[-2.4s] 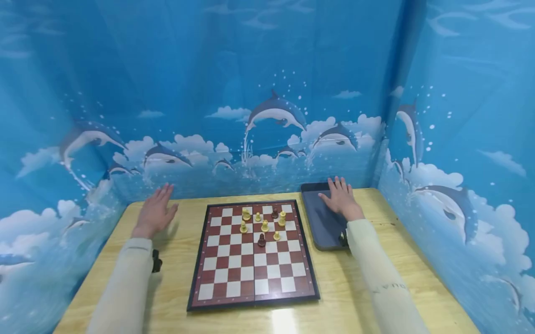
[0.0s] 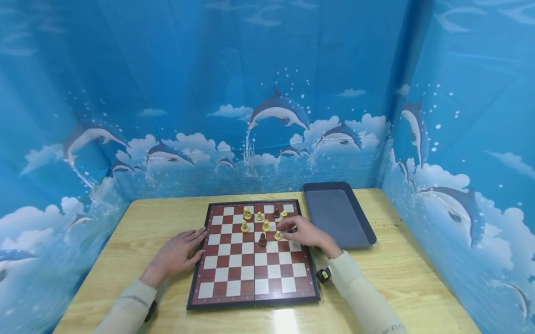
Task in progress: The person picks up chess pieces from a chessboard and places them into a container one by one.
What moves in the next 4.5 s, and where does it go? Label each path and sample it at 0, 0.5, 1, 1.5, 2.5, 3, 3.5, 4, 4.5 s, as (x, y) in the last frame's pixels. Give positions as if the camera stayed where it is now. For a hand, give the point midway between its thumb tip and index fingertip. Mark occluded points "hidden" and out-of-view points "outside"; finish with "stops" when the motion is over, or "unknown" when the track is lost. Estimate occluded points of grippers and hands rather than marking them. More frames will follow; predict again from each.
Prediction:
small cream chess pawn: (278, 236) (277, 235) (277, 236) (278, 237) (280, 241) (280, 237) (286, 235) (295, 229) (302, 225)
right hand: (278, 232) (277, 235) (276, 237) (276, 237) (278, 240) (279, 236) (285, 234) (293, 229) (301, 225)

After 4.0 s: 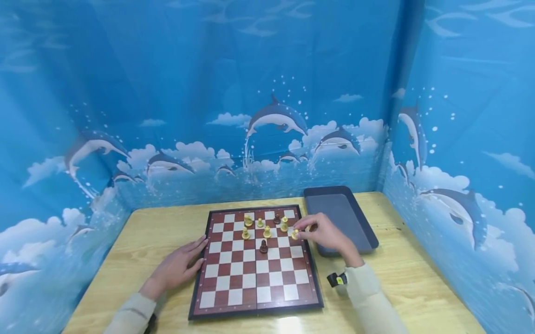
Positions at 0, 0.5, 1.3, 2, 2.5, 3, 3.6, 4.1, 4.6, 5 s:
small cream chess pawn: (295, 234) (302, 230) (314, 224) (319, 222) (320, 222) (323, 223) (327, 249) stops
right hand: (294, 234) (301, 230) (313, 223) (318, 221) (319, 221) (322, 221) (323, 222) (322, 221) (315, 220) (309, 221)

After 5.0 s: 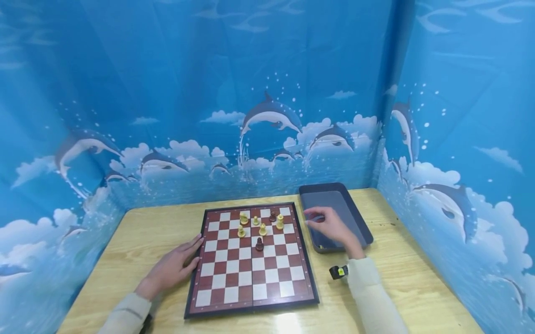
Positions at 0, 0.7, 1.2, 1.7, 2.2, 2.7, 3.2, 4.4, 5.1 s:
dark brown chess piece: (259, 244) (259, 244) (259, 244) (259, 244) (259, 244) (259, 245) (259, 246) (259, 243) (270, 233)
right hand: (304, 218) (284, 227) (273, 233) (264, 234) (257, 237) (255, 241) (256, 243) (257, 240) (266, 232)

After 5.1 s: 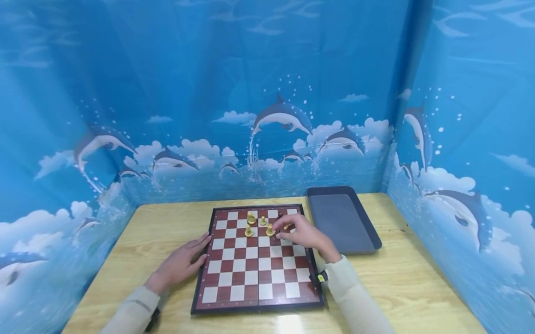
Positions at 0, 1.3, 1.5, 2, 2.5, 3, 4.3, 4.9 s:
dark brown chess piece: (278, 234) (298, 225) (304, 222) (314, 220) (322, 219) (325, 222) (325, 229) (324, 230)
right hand: (274, 233) (296, 221) (301, 219) (312, 216) (320, 215) (325, 218) (325, 223) (322, 216)

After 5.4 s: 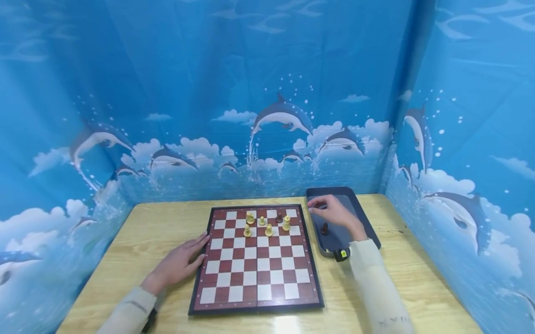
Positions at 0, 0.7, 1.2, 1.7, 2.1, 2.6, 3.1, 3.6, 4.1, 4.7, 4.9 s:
tall cream chess piece: (286, 223) (286, 223) (286, 223) (286, 224) (286, 224) (286, 224) (286, 223) (285, 217) (290, 213) (310, 208) (313, 210)
right hand: (308, 208) (290, 207) (285, 217) (284, 220) (284, 222) (284, 222) (284, 222) (284, 215) (289, 212) (306, 206) (311, 207)

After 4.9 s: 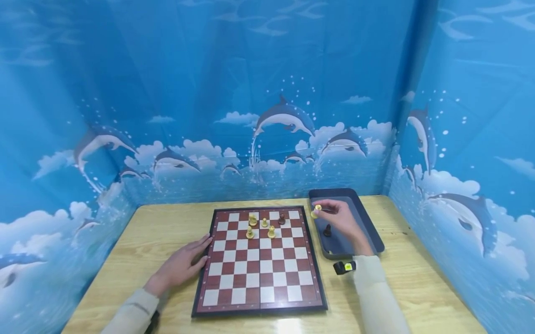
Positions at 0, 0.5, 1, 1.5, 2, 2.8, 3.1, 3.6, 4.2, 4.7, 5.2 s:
tall cream chess piece: (316, 212) (324, 213) (332, 213) (335, 217) (336, 220) (338, 223) stops
right hand: (314, 209) (321, 210) (330, 210) (333, 213) (334, 216) (337, 219) (337, 218) (339, 214) (336, 209) (320, 209) (293, 217)

